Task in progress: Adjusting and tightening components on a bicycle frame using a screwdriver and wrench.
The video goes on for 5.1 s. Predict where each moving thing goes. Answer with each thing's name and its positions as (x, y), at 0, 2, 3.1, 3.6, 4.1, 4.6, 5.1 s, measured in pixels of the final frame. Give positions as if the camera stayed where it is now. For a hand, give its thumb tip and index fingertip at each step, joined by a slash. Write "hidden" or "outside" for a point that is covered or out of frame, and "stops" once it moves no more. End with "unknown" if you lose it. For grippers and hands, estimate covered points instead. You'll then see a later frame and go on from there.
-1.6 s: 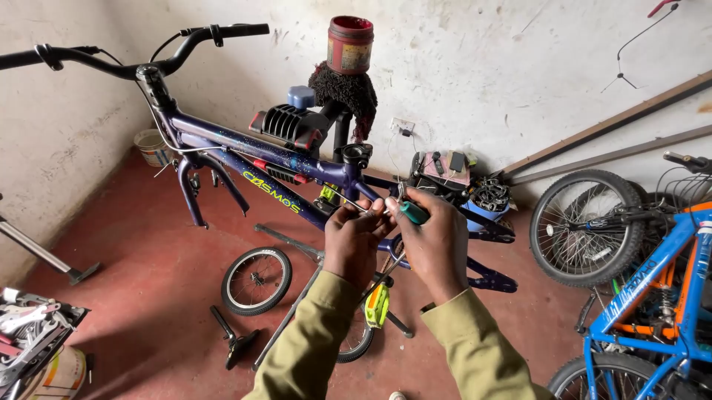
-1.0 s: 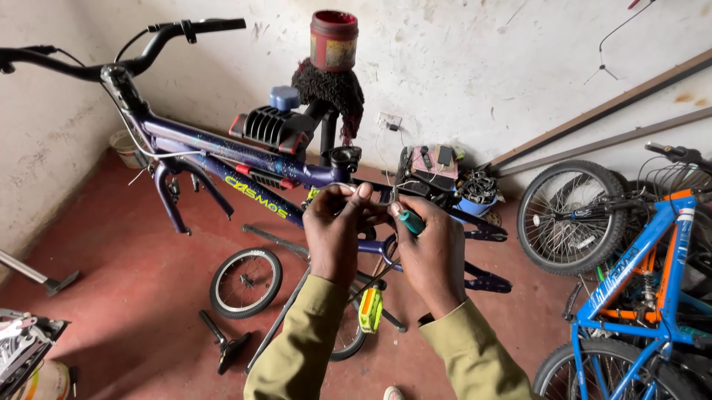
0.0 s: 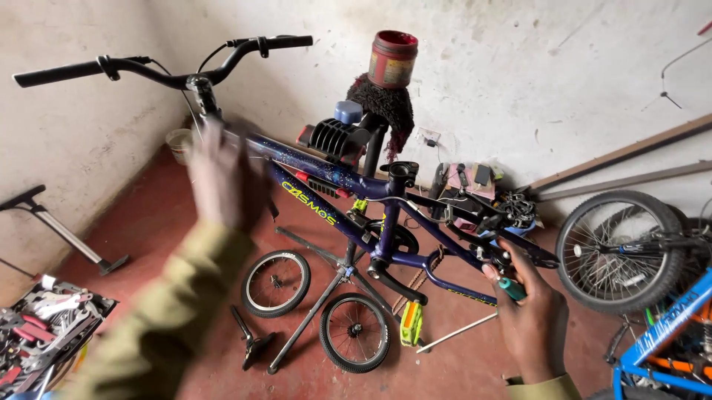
teal T-handle hex wrench: (512, 290) (486, 279) (389, 242) (387, 235) (386, 222) stops
left hand: (262, 153)/(242, 131) (118, 93)/(86, 86) (126, 107)/(93, 88) (132, 113)/(105, 79) (157, 60)/(129, 90) (149, 72)/(148, 88) (133, 76)/(144, 86)
right hand: (487, 272)/(500, 243) (467, 256)/(483, 233) (393, 217)/(389, 177) (401, 219)/(390, 182) (383, 191)/(385, 181) stops

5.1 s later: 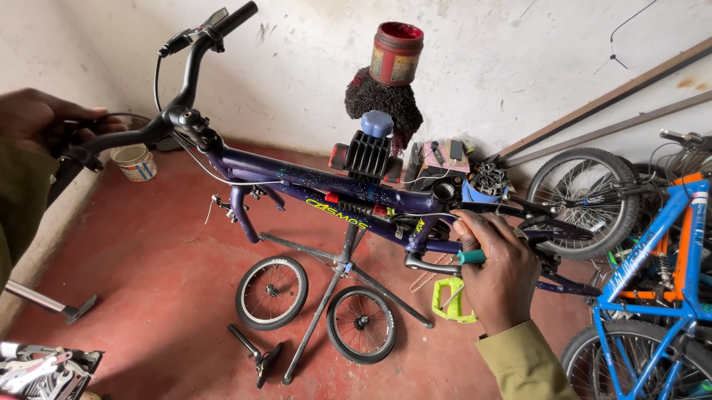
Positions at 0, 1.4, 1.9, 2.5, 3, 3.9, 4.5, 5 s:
teal T-handle hex wrench: (472, 257) (439, 234) (433, 228) (434, 231) (428, 236) (425, 239) stops
purple Cosmos bicycle frame: (349, 202) (345, 207) (339, 216) (338, 211) stops
left hand: (104, 113)/(117, 123) (98, 135)/(85, 91) (107, 139)/(40, 158) (104, 131)/(13, 153) (121, 96)/(66, 116) (142, 132)/(75, 167) (103, 149)/(24, 161) (111, 97)/(74, 139)
right hand: (464, 224)/(457, 213) (443, 205)/(425, 215) (426, 205)/(411, 217) (429, 209)/(409, 218) (427, 211)/(409, 221) (423, 215)/(407, 222) stops

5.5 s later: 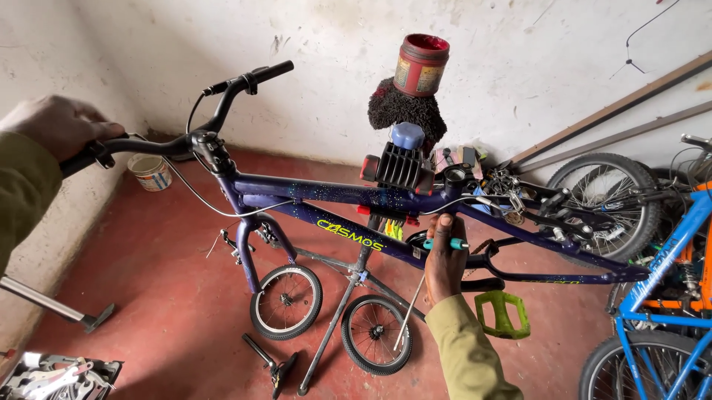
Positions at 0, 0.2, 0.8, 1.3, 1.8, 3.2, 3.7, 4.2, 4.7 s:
teal T-handle hex wrench: (451, 243) (450, 244) (446, 244) (446, 246) (527, 262) (567, 217) (564, 218) (547, 219) (563, 253)
left hand: (125, 129)/(109, 140) (133, 89)/(104, 125) (124, 129)/(95, 139) (100, 195)/(122, 232) (502, 210)/(500, 196) (534, 216)/(536, 202) (538, 218)/(540, 216) (541, 228)/(546, 220) (539, 209)/(539, 198)
right hand: (449, 219)/(432, 229) (451, 221)/(432, 226) (450, 222)/(434, 229) (434, 222)/(440, 218) (507, 226)/(485, 227) (549, 223)/(536, 179) (560, 224)/(540, 178) (535, 227)/(527, 180) (539, 238)/(537, 207)

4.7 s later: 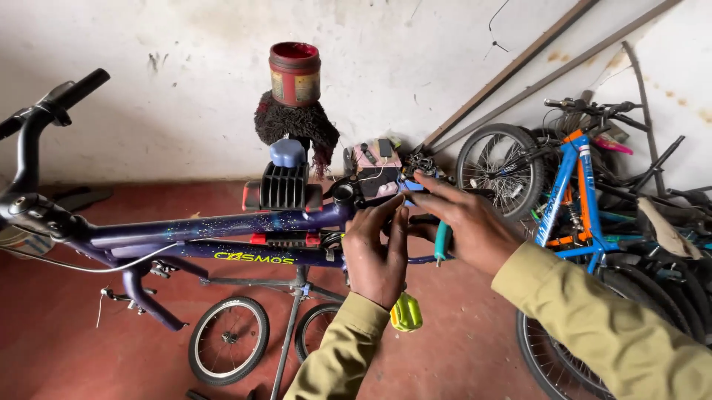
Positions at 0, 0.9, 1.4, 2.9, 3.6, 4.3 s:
teal T-handle hex wrench: (442, 240) (432, 311) (334, 324) (205, 228) (207, 226) (204, 231)
repair stand clamp with blue knob: (286, 171) (286, 171) (286, 171) (288, 185) stops
left hand: (404, 209)/(403, 198) (346, 275)/(353, 288) (334, 337)/(338, 317) (262, 200)/(272, 224) (264, 202)/(275, 216) (262, 204)/(271, 208)
right hand: (420, 231)/(413, 202) (408, 269)/(405, 268) (293, 333)/(296, 300) (257, 127)/(303, 175) (284, 140)/(280, 138) (289, 138)/(288, 144)

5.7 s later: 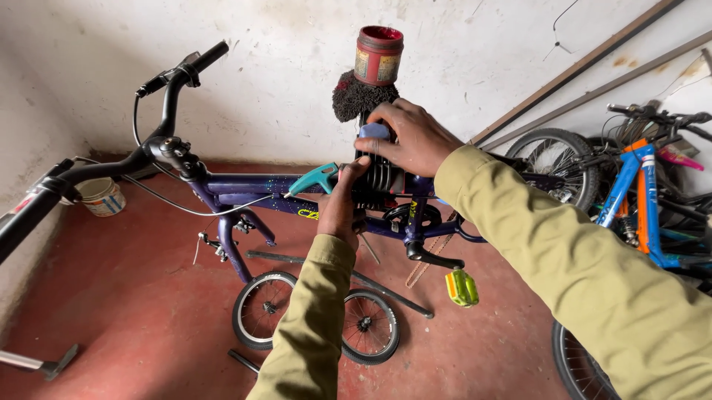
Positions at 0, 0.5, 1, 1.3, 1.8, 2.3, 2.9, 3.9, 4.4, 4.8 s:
teal T-handle hex wrench: (315, 179) (318, 180) (318, 181) (319, 185) (317, 188) (311, 187) (327, 194) (319, 198) (316, 200) (306, 201)
purple Cosmos bicycle frame: (335, 201) (335, 201) (335, 201) (335, 201) (340, 205) (377, 209) (367, 205) (368, 212) (367, 214) (359, 217)
repair stand clamp with blue knob: (375, 154) (378, 157) (374, 156) (378, 159) (383, 160) (379, 158) (379, 160) (380, 166) (381, 168) (371, 173)
left hand: (372, 158)/(370, 170) (373, 158)/(373, 171) (373, 156)/(372, 170) (373, 153)/(372, 178) (376, 147)/(372, 176) (365, 154)/(356, 185) (363, 163)/(377, 180) (361, 169)/(364, 190) (362, 169)/(359, 194) (356, 173)/(352, 193)
right hand: (357, 145)/(371, 121) (382, 142)/(356, 145) (377, 131)/(383, 108) (386, 201)/(412, 152) (416, 142)/(435, 157) (452, 142)/(470, 152) (451, 150)/(464, 160) (382, 130)/(396, 140) (380, 169)/(375, 136) (364, 142)/(375, 127)

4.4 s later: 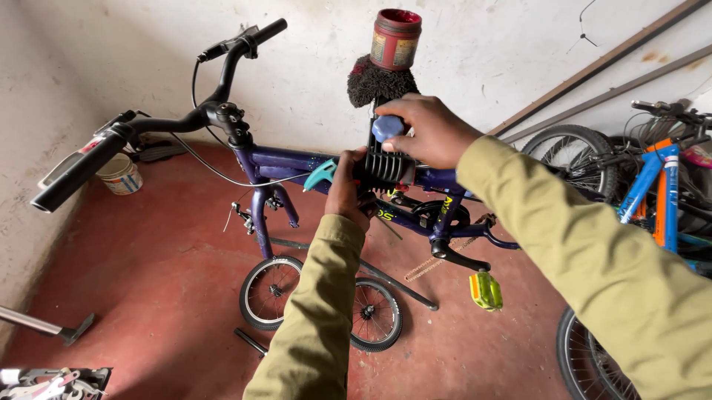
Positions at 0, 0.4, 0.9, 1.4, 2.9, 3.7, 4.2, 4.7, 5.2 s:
teal T-handle hex wrench: (320, 174) (311, 176) (313, 174) (312, 168) (306, 171) (310, 173) (310, 173) (308, 175) (314, 207)
repair stand clamp with blue knob: (386, 147) (376, 151) (380, 146) (378, 139) (372, 146) (373, 153) (376, 146) (368, 156) (377, 147)
left hand: (367, 146)/(363, 171) (360, 150)/(356, 170) (361, 146)/(352, 171) (361, 146)/(351, 170) (358, 149)/(352, 173) (360, 148)/(353, 176) (360, 151)/(352, 178) (361, 143)/(358, 172) (350, 185)/(348, 205)
right hand: (385, 147)/(382, 115) (371, 120)/(382, 106) (374, 137)/(383, 115) (366, 129)/(394, 108) (357, 123)/(375, 118) (362, 113)/(389, 131) (359, 128)/(396, 129) (363, 115)/(390, 136) (362, 208)/(368, 225)

